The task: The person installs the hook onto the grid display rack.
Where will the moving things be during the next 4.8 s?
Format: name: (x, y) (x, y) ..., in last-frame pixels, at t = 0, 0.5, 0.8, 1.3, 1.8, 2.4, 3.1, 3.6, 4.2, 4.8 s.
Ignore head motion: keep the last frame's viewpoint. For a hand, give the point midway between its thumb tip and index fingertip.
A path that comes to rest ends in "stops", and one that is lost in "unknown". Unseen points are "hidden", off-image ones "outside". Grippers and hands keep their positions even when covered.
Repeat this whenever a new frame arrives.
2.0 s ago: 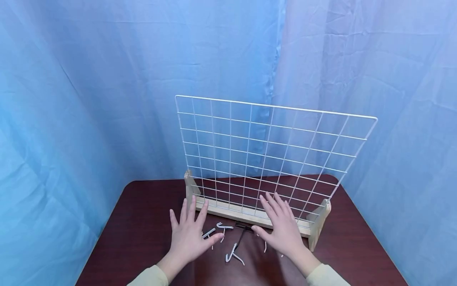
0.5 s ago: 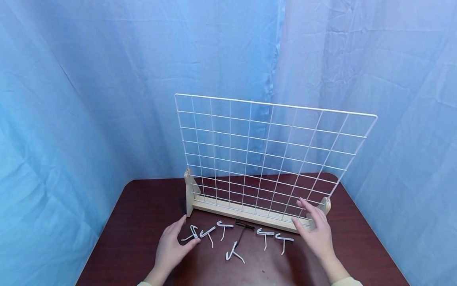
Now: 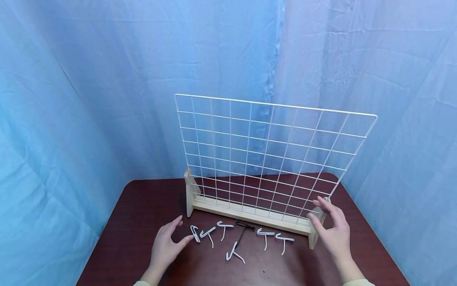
left hand: (191, 225) (187, 226) (186, 228) (189, 231) (192, 234) stops
right hand: (317, 206) (337, 203) (336, 202) (333, 201) stops

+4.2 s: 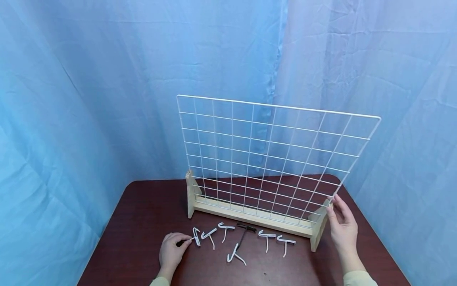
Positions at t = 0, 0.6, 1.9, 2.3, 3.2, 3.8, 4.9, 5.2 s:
white metal hook: (196, 237) (195, 237) (197, 237) (198, 231) (202, 214) (203, 197) (204, 171) (205, 166)
left hand: (195, 237) (193, 237) (196, 231) (197, 226) (201, 211) (201, 196) (202, 171) (204, 165)

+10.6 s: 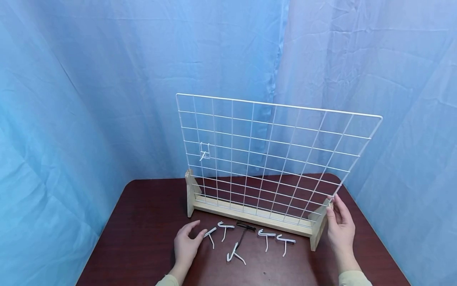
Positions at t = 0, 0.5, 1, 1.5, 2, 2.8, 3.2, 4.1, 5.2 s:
left hand: (207, 224) (207, 230) (208, 230) (208, 231) (209, 229) (206, 228) (205, 232) (210, 241) (210, 242)

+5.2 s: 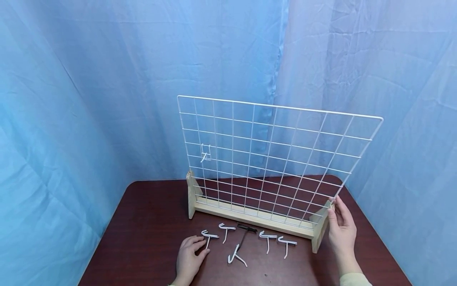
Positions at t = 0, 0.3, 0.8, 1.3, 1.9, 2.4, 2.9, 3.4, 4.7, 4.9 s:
white metal hook: (210, 238) (210, 237) (211, 236) (212, 236) (212, 234) (212, 234) (211, 234) (210, 229) (216, 202) (217, 198)
left hand: (211, 243) (210, 243) (209, 241) (209, 240) (209, 235) (209, 231) (208, 228) (208, 223) (213, 200) (214, 197)

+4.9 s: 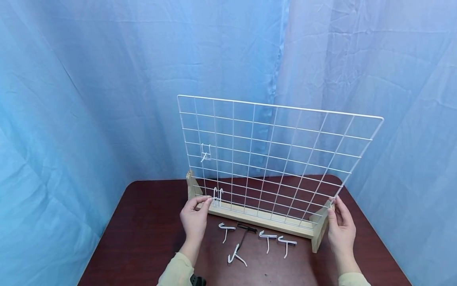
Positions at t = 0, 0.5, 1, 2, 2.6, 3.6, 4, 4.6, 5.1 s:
white metal hook: (217, 198) (220, 188) (219, 179) (224, 159) (224, 154) (225, 157) stops
left hand: (214, 196) (217, 189) (216, 179) (222, 158) (222, 154) (225, 161) (221, 171) (221, 191) (219, 204)

